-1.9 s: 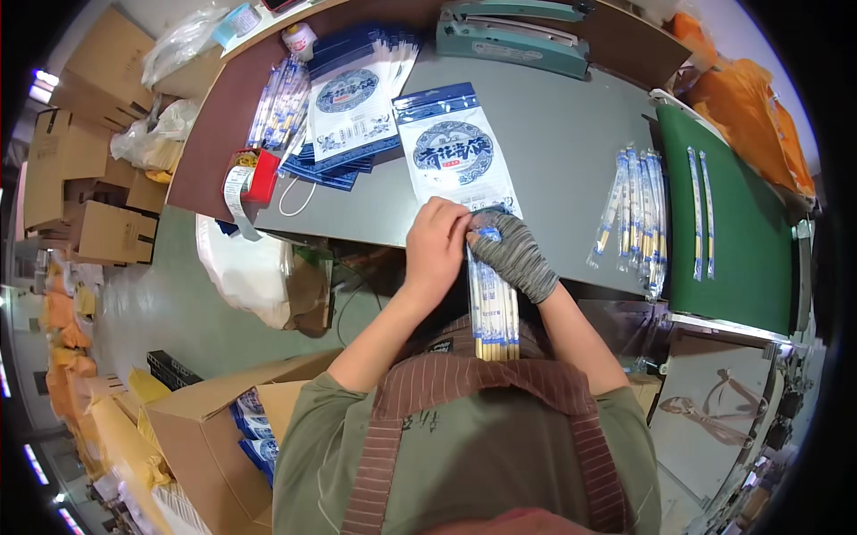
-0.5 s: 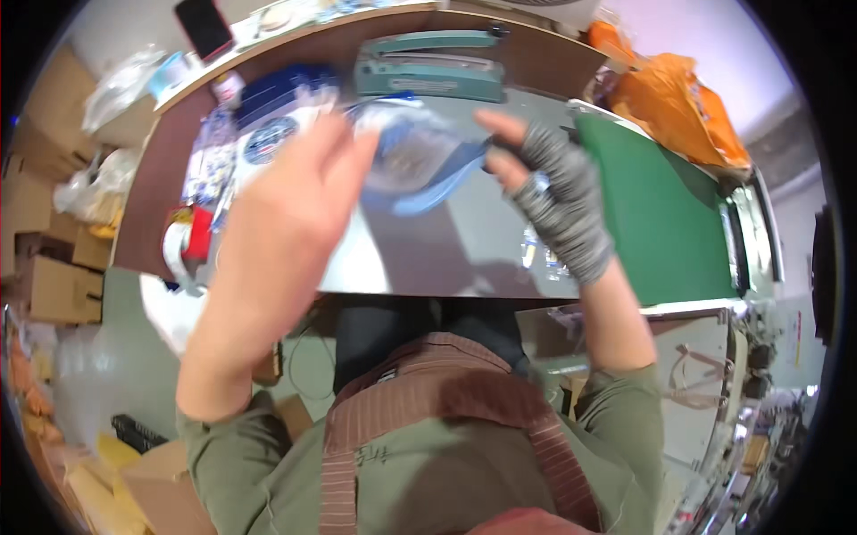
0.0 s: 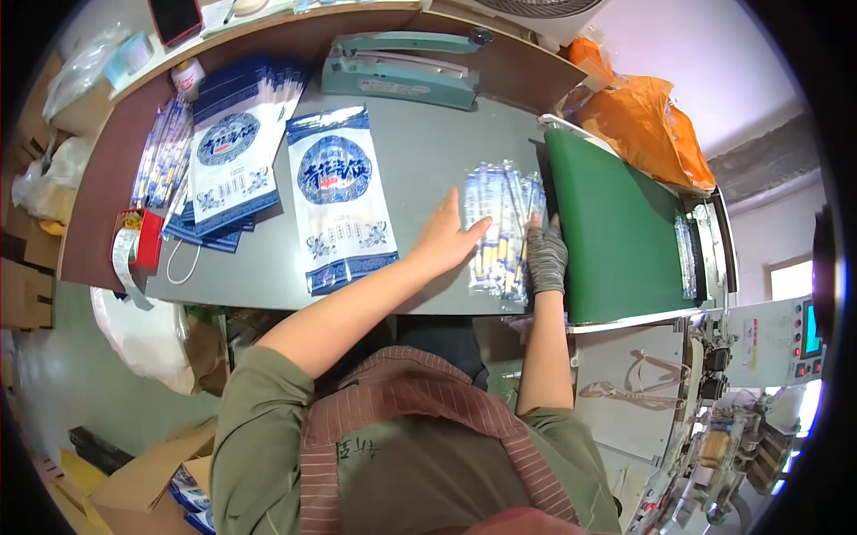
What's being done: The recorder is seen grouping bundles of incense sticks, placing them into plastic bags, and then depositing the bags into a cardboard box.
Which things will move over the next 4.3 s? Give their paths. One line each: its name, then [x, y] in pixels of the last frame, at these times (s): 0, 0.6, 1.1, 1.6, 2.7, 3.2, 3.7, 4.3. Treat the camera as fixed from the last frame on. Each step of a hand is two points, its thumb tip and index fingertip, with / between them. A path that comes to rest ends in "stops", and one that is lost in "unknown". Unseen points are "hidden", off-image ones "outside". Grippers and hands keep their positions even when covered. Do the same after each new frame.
blue and white printed plastic bag: [232, 158] [232, 158] [232, 158] [232, 158] [368, 233] [396, 250] [368, 262] [453, 195]
bundle of wrapped sticks: [502, 230] [509, 168] [505, 224] [449, 337] [460, 337] [482, 342] [430, 340] [454, 286]
left hand: [488, 223]/[455, 189] [502, 173]/[484, 133] [474, 262]/[486, 232] [423, 329]/[421, 306] [456, 270]/[444, 268] [448, 282]/[447, 278] [436, 294]/[441, 284] [445, 278]/[451, 266]
right hand: [531, 212]/[555, 215] [484, 156]/[509, 139] [479, 244]/[534, 168] [441, 279]/[431, 276] [478, 279]/[468, 278] [504, 284]/[486, 283] [421, 288]/[419, 278] [462, 266]/[481, 250]

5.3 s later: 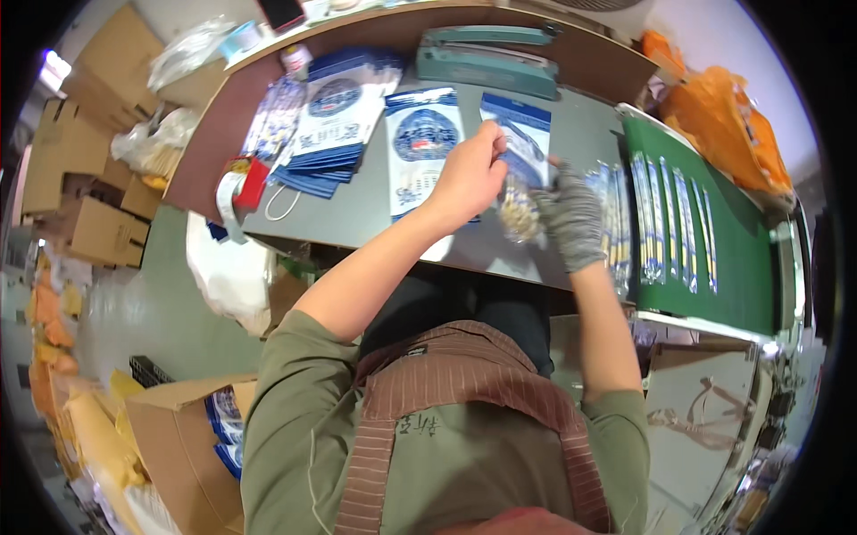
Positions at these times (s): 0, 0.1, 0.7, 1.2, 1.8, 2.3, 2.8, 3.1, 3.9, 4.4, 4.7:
blue and white printed plastic bag: [427, 151] [427, 151] [427, 151] [387, 153] [289, 338] [244, 485] hidden hidden hidden hidden hidden
blue and white printed plastic bag: [517, 154] [513, 162] [458, 72] [419, 145] [321, 292] [226, 476] [217, 437] stops
bundle of wrapped sticks: [520, 207] [527, 193] [454, 74] hidden hidden hidden hidden hidden hidden hidden hidden
bundle of wrapped sticks: [613, 225] [613, 225] [613, 225] [613, 225] [613, 225] [613, 225] [613, 225] [613, 225] [512, 195] [507, 161] [470, 150]
left hand: [496, 162]/[494, 149] [493, 150]/[492, 140] [375, 93]/[391, 68] [401, 197]/[405, 183] [310, 400]/[240, 363] [241, 472]/[238, 477] [198, 429]/[194, 440] [398, 296]/[382, 243] [523, 181]/[489, 134] [532, 160]/[491, 124] [495, 201]/[446, 112]
right hand: [529, 189]/[547, 158] [556, 186]/[560, 161] [519, 96]/[495, 66] [483, 205]/[479, 187] [316, 285]/[322, 289] [240, 443]/[236, 414] [519, 299]/[518, 303] [606, 301]/[638, 294] [602, 202]/[608, 191] [496, 146]/[478, 134] [461, 162]/[487, 99]

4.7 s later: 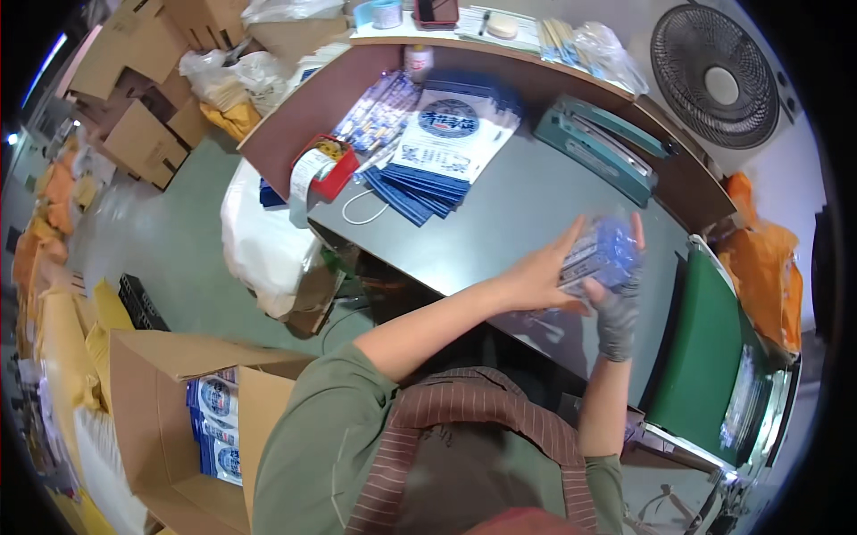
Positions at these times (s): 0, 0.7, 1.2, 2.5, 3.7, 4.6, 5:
blue and white printed plastic bag: [443, 134] [443, 134] [438, 153] [513, 252] [566, 212] [629, 301] [623, 242]
bundle of wrapped sticks: [596, 261] [519, 356] [533, 357] [533, 374] [549, 291] [648, 315] [638, 276]
left hand: [589, 308]/[580, 207] [414, 191]/[424, 176] [427, 206]/[420, 201] [499, 313]/[511, 296] [537, 245]/[538, 228] [586, 268]/[583, 254] [625, 161]/[613, 161]
right hand: [589, 272]/[621, 216] [533, 300]/[525, 301] [552, 308]/[545, 307] [531, 310]/[521, 309] [571, 265]/[586, 255] [670, 319]/[680, 292] [701, 234]/[696, 191]

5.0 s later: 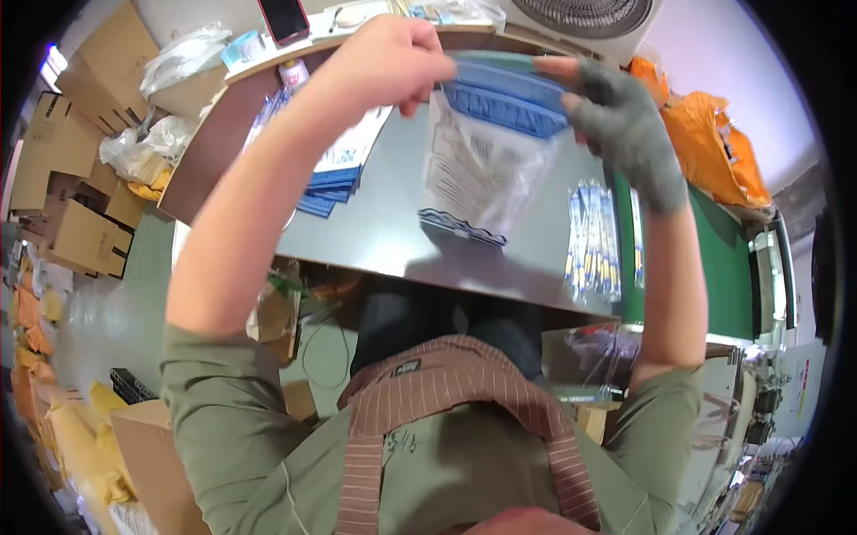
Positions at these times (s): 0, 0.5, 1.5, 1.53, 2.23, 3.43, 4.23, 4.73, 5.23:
blue and white printed plastic bag: [489, 147] [464, 115] hidden hidden [430, 187] stops
blue and white printed plastic bag: [348, 144] [348, 144] [348, 144] [348, 144] [348, 144] [440, 184] [521, 239] [521, 225] [521, 233]
bundle of wrapped sticks: [593, 241] [593, 241] [584, 195] [595, 194] [495, 305] [505, 316] [538, 342] [548, 354] [524, 336]
left hand: [442, 72]/[431, 78] [404, 142]/[421, 124] [564, 166]/[559, 166] [566, 172]/[558, 164] [493, 320]/[498, 310] [485, 220]/[483, 221] [531, 293]/[523, 276] [507, 302]/[509, 282] [514, 288]/[516, 276]
right hand: [564, 102]/[539, 66] [534, 154]/[534, 111] [553, 167]/[549, 158] [558, 169]/[560, 152] [494, 257]/[485, 251] [513, 272]/[507, 270] [569, 301]/[559, 295] [584, 313]/[578, 306] [542, 282]/[535, 277]

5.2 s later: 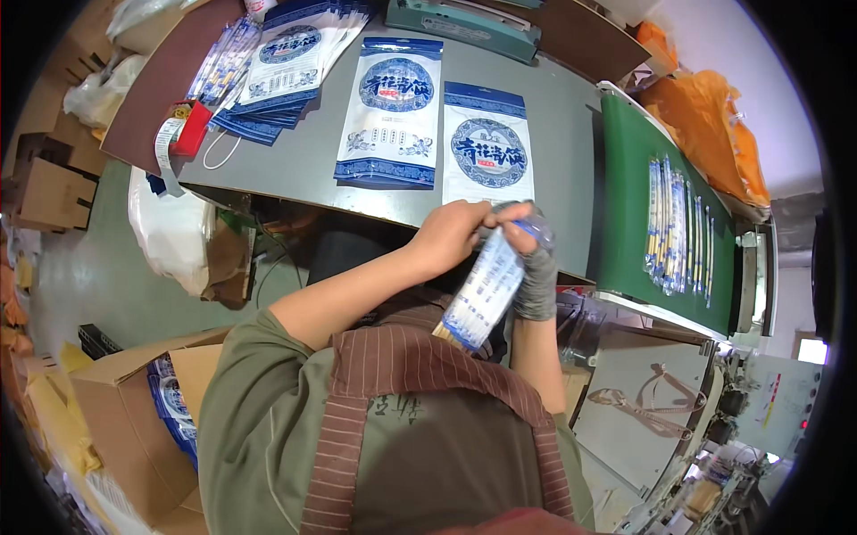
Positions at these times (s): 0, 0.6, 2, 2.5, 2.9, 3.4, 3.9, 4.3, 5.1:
blue and white printed plastic bag: [392, 112] [392, 112] [392, 112] [392, 112] [392, 112] [397, 152] [253, 304] [210, 480] hidden
blue and white printed plastic bag: [487, 160] [501, 205] [500, 105] [497, 7] [400, 91] [413, 100] [293, 237] [172, 490] [154, 396]
bundle of wrapped sticks: [485, 288] [468, 314] [497, 100] outside hidden hidden hidden hidden hidden
left hand: [479, 231]/[482, 218] [462, 303]/[477, 293] [473, 25]/[504, 42] outside [341, 178]/[335, 151] [355, 110]/[372, 93] [204, 394]/[173, 353] [195, 476]/[197, 463] [139, 441]/[125, 453]
right hand: [511, 228]/[503, 221] [478, 300]/[478, 282] [598, 120]/[587, 82] outside [427, 175]/[423, 158] [486, 148]/[466, 138] [242, 289]/[250, 285] [184, 407]/[171, 375] [550, 274]/[565, 263]

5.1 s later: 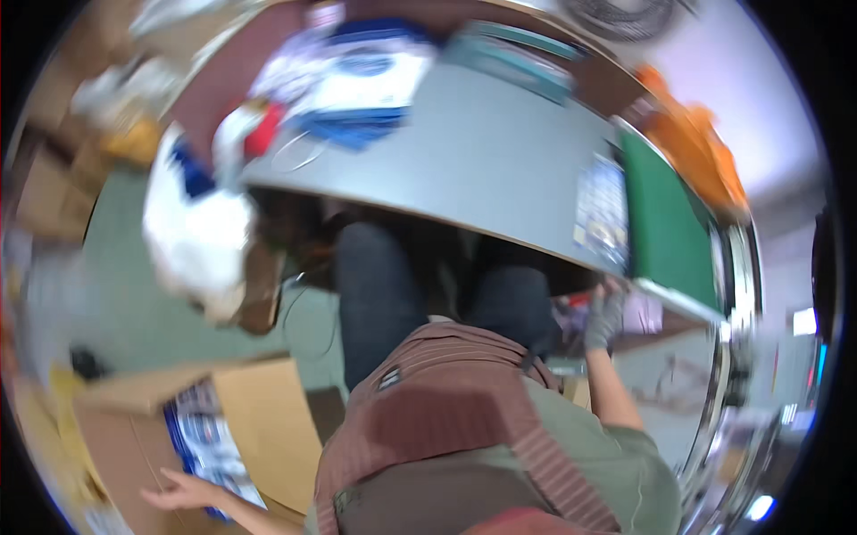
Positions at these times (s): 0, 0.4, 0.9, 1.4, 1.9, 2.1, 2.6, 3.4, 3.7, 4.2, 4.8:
blue and white printed plastic bag: [362, 78] [362, 78] [362, 78] [362, 78] [362, 78] [362, 78] [374, 85] [459, 142] [463, 145] [485, 197] [511, 147]
bundle of wrapped sticks: [603, 210] [603, 210] [564, 183] [530, 173] [581, 142] [577, 193] [535, 234] [556, 251] [534, 248] [516, 282] [537, 182]
left hand: [164, 461]/[144, 475] [556, 240]/[547, 192] [558, 193]/[563, 150] [548, 140]/[530, 136] [576, 194]/[552, 115] [576, 246]/[571, 230] [364, 126]/[372, 115] [503, 185]/[502, 184] [487, 208]/[496, 196] [500, 289]/[520, 264] [492, 174]/[499, 152]
right hand: [599, 289]/[609, 280] [602, 281]/[634, 279] [550, 241]/[569, 207] [528, 148]/[530, 142] [585, 149]/[593, 106] [586, 161]/[602, 119] [533, 187]/[520, 189] [561, 204]/[547, 205] [525, 194]/[512, 193] [522, 294]/[513, 284] [578, 183]/[573, 160]

